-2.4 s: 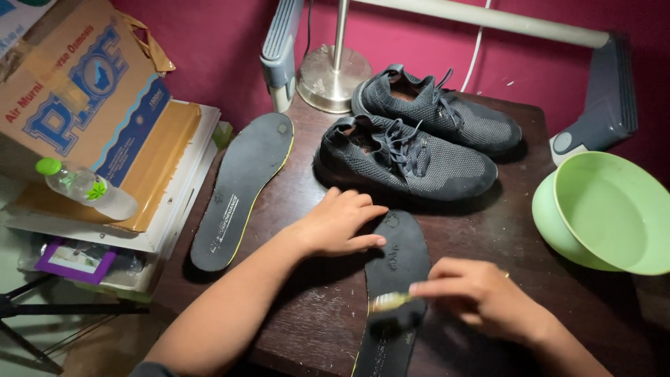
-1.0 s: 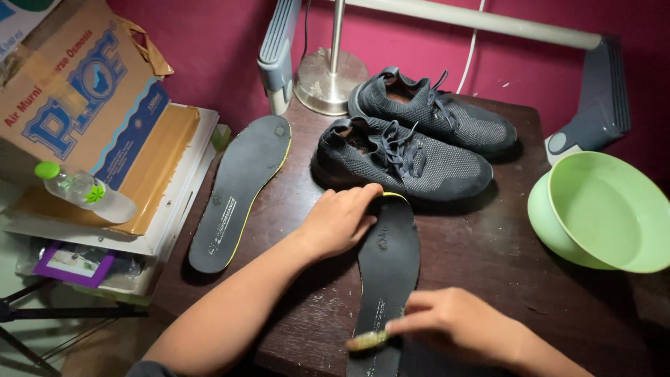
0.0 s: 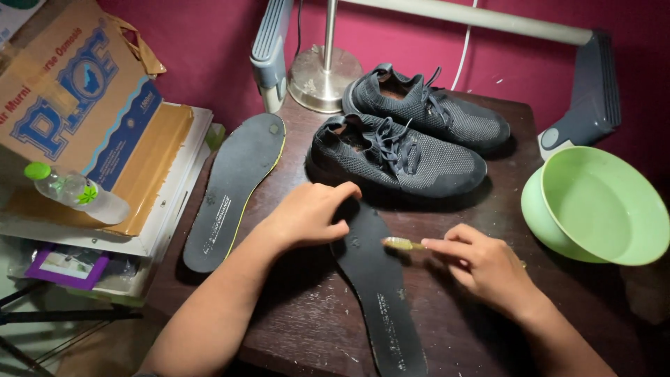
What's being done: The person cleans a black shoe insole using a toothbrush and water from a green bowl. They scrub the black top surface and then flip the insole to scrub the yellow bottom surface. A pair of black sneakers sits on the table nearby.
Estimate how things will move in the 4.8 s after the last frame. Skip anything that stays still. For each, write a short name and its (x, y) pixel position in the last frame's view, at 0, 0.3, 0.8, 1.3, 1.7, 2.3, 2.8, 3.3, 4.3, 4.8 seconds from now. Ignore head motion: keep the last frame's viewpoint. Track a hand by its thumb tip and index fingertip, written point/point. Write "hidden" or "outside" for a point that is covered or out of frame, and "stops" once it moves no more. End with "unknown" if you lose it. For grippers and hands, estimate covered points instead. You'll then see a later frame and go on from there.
yellow toothbrush: (445, 250) (436, 260) (445, 252) (445, 280) (450, 268) (443, 282) (454, 250) (445, 280) (430, 278) (427, 270)
left hand: (342, 224)/(355, 197) (327, 224)/(341, 199) (364, 242)/(371, 219) (358, 313)/(395, 249) (368, 299)/(392, 247) (381, 245)/(383, 228) (381, 245)/(383, 228) (382, 245)/(383, 228) (372, 229)/(373, 212) (369, 223)/(377, 216)
right hand: (447, 263)/(426, 244) (441, 274)/(413, 258) (447, 263)/(432, 248) (459, 287)/(429, 286) (457, 277)/(431, 270) (446, 290)/(423, 290) (457, 261)/(434, 246) (457, 288)/(427, 288) (427, 288)/(410, 279) (424, 279)/(410, 268)

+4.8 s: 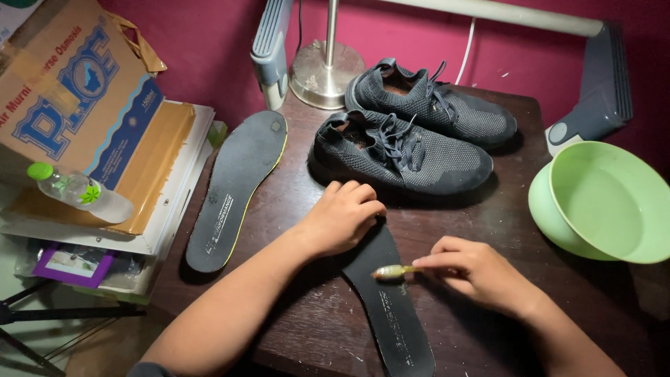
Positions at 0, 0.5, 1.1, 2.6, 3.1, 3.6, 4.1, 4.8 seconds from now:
black insole with yellow underside: (379, 285) (378, 282) (381, 281) (383, 300) (382, 299) (384, 298) (394, 291) (391, 261)
yellow toothbrush: (431, 268) (446, 249) (422, 296) (427, 259) (436, 265) (448, 250) (443, 275) (460, 234)
left hand: (373, 220)/(380, 214) (377, 220)/(374, 214) (371, 208)/(371, 209) (373, 267)/(385, 212) (372, 267)/(384, 220) (371, 265)/(380, 224) (367, 252)/(363, 222) (361, 242)/(357, 232)
right hand: (429, 277)/(414, 266) (455, 261)/(432, 248) (427, 304)/(404, 299) (428, 267)/(407, 254) (439, 274)/(418, 264) (453, 261)/(433, 250) (446, 279)/(426, 273) (463, 241)/(449, 228)

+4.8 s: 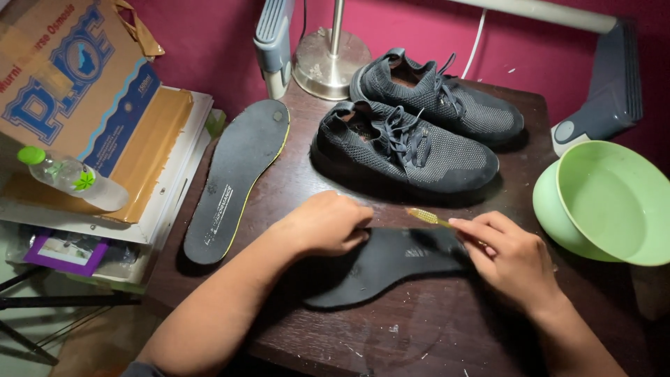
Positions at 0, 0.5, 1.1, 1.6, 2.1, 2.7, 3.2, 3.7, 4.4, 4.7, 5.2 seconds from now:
black insole with yellow underside: (393, 258) (391, 249) (394, 262) (394, 263) (391, 264) (392, 266) (391, 267) (388, 268) (379, 273) stops
yellow toothbrush: (464, 231) (463, 230) (449, 244) (449, 240) (454, 237) (445, 248) (463, 234) (448, 243) (471, 227) (467, 230) (462, 228)
left hand: (362, 237)/(358, 227) (373, 219)/(372, 218) (367, 240)/(356, 239) (371, 239)/(366, 233) (371, 243)/(375, 228) (377, 256)/(384, 217) (378, 257)/(389, 214) (372, 252)/(366, 238) (363, 250)/(362, 248) (363, 253)/(360, 247) (373, 255)/(370, 238)
right hand: (466, 239)/(453, 225) (464, 236)/(450, 222) (448, 254)/(432, 234) (444, 244)/(433, 231) (447, 240)/(437, 226) (443, 255)/(422, 241) (460, 238)/(443, 224) (452, 256)/(430, 238) (468, 233)/(454, 216) (457, 230)/(445, 218) (457, 230)/(446, 220)

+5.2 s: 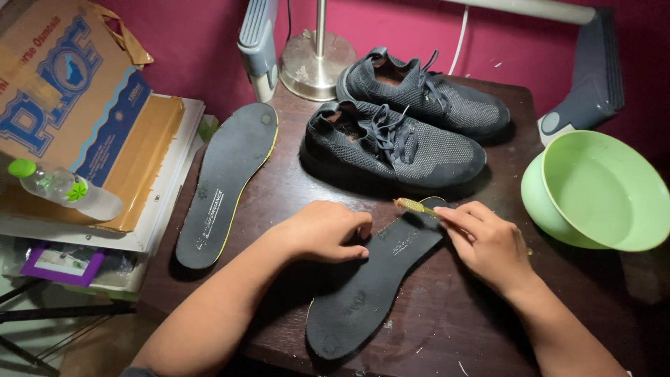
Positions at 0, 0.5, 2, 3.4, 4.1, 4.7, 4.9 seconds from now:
black insole with yellow underside: (375, 272) (376, 273) (383, 257) stops
yellow toothbrush: (452, 222) (443, 237) (443, 234) (429, 244) (425, 254) (449, 228) (432, 241)
left hand: (364, 253)/(362, 235) (357, 278)/(358, 241) (355, 266)/(361, 213) stops
right hand: (447, 225)/(437, 215) (439, 243)/(420, 229) (439, 243)/(423, 228) (424, 255)/(405, 236) (421, 263)/(401, 250) (444, 230)/(430, 219) (430, 248)/(411, 236)

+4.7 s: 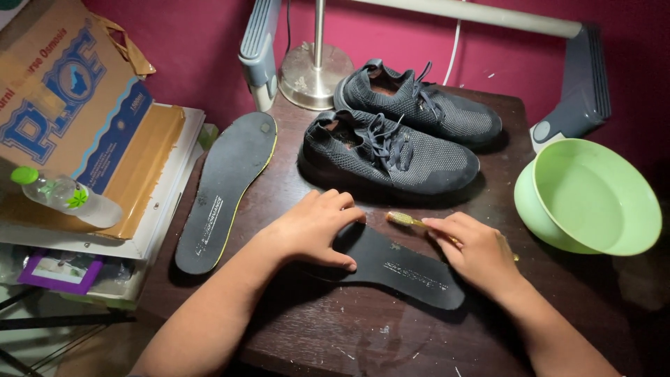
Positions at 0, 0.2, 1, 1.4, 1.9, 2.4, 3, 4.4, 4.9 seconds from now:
black insole with yellow underside: (379, 262) (379, 262) (379, 261) (379, 261) (380, 262) (381, 262) (381, 262) (382, 266) (394, 278)
yellow toothbrush: (444, 234) (428, 247) (429, 251) (425, 254) (432, 245) (438, 236) (439, 239) (424, 264) (445, 234)
left hand: (353, 272)/(358, 220) (353, 271)/(358, 220) (354, 271)/(357, 220) (354, 270)/(357, 221) (354, 270)/(358, 220) (354, 270)/(356, 223) (355, 270)/(358, 220) (346, 245)/(347, 219) (369, 226)/(369, 221)
right hand: (440, 236)/(425, 225) (425, 253)/(407, 242) (425, 256)/(407, 244) (427, 261)/(406, 251) (430, 249)/(414, 236) (432, 240)/(420, 229) (437, 243)/(420, 232) (425, 270)/(402, 261) (444, 243)/(421, 228)

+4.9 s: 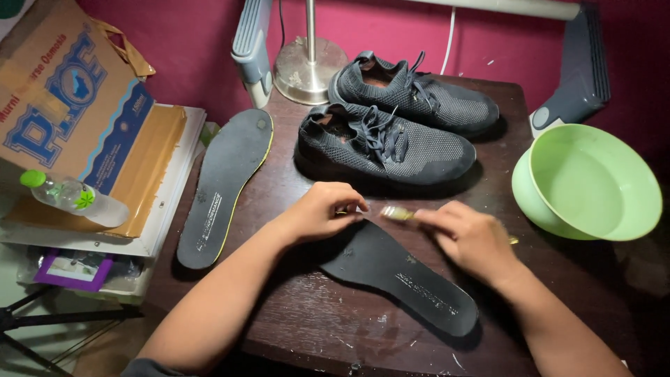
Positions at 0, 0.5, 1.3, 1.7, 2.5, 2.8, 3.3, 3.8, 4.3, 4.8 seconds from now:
black insole with yellow underside: (389, 268) (393, 274) (393, 275) (397, 282) stops
yellow toothbrush: (441, 224) (442, 218) (436, 221) (431, 228) (430, 224) (406, 258) (424, 234) (446, 216) (451, 212) (419, 236)
left hand: (364, 218)/(364, 213) (360, 212)/(359, 205) (336, 217)/(338, 202) (342, 218)/(343, 208) (346, 217)/(352, 199) (334, 199)/(351, 197) (342, 213)/(352, 200) (334, 201)/(352, 196) (346, 219)/(353, 199) (344, 204)/(355, 198)
right hand: (440, 233)/(416, 219) (440, 225)/(422, 210) (436, 229)/(415, 214) (432, 234)/(407, 221) (431, 230)/(413, 217) (412, 263)/(385, 257) (431, 242)/(404, 228) (445, 223)/(425, 206) (443, 213)/(432, 201) (427, 249)/(401, 235)

